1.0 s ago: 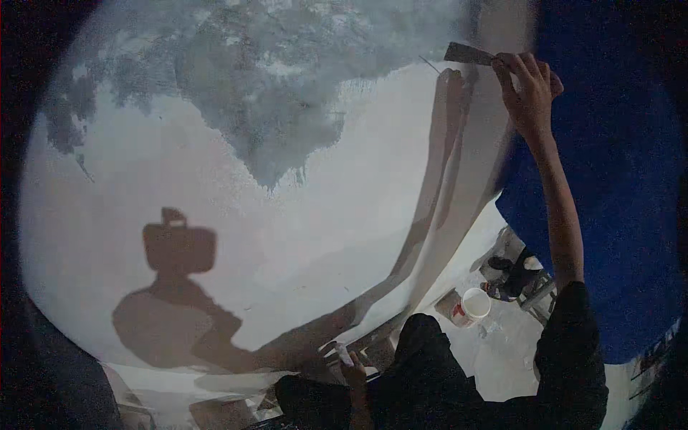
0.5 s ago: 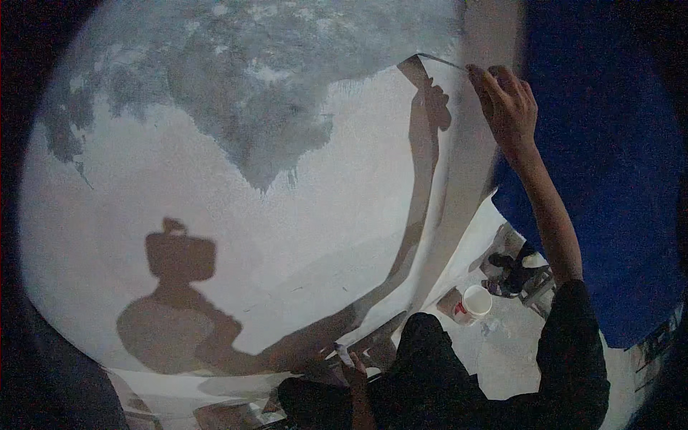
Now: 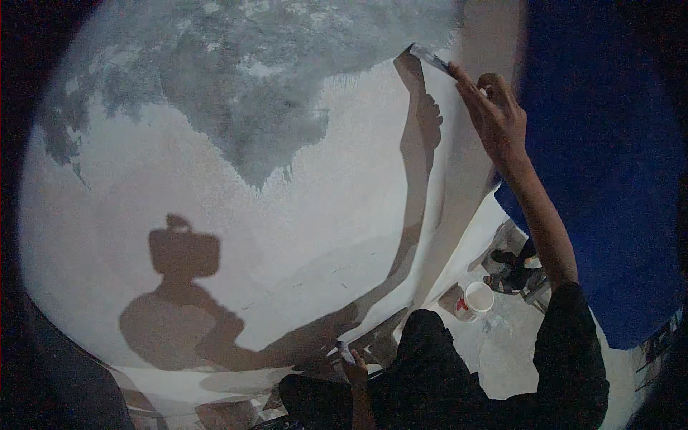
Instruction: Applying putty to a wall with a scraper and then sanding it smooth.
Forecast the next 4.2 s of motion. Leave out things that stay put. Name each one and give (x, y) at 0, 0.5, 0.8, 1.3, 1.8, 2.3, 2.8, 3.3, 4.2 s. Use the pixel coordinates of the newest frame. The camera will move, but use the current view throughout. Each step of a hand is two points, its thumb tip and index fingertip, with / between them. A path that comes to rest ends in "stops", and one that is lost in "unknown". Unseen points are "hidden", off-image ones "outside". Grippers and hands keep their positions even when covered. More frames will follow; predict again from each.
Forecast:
metal putty scraper: (444, 67) (413, 71) (419, 114) (409, 124) (371, 132) (405, 126) (361, 117) (362, 94) (396, 99)
small putty knife with pale handle: (346, 352) (339, 356) (343, 353) (343, 352) (348, 351) (365, 345) (344, 353) (334, 357) (349, 351)
right hand: (464, 91)/(448, 67) (441, 110)/(432, 76) (430, 145)/(422, 106) (423, 163)/(416, 118) (388, 169)/(373, 125) (400, 163)/(382, 118) (383, 156)/(367, 112) (397, 134)/(384, 91) (414, 130)/(401, 97)

